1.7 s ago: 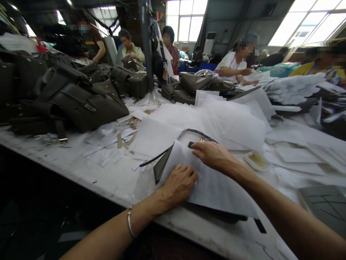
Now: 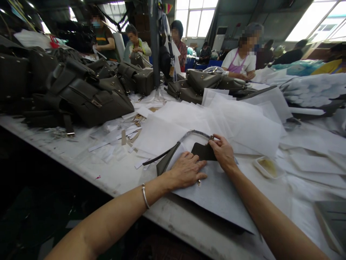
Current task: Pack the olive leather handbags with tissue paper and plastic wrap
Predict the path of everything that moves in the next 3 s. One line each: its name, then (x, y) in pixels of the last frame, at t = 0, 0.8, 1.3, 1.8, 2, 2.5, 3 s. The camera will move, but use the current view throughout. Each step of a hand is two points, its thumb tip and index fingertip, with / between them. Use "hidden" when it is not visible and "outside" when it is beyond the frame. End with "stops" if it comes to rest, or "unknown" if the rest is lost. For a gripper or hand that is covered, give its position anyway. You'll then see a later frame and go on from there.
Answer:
left hand: (207, 176)/(205, 165) (203, 172)/(204, 155) (199, 165)/(200, 155) (198, 166)/(201, 154) (197, 165)/(202, 154) (200, 166)/(202, 155) (201, 166)/(202, 155)
right hand: (211, 140)/(213, 135) (212, 156)/(208, 149) (214, 163)/(211, 162) (198, 172)/(202, 164) (199, 166)/(204, 167) (201, 167)/(205, 161) (218, 159)/(221, 146)

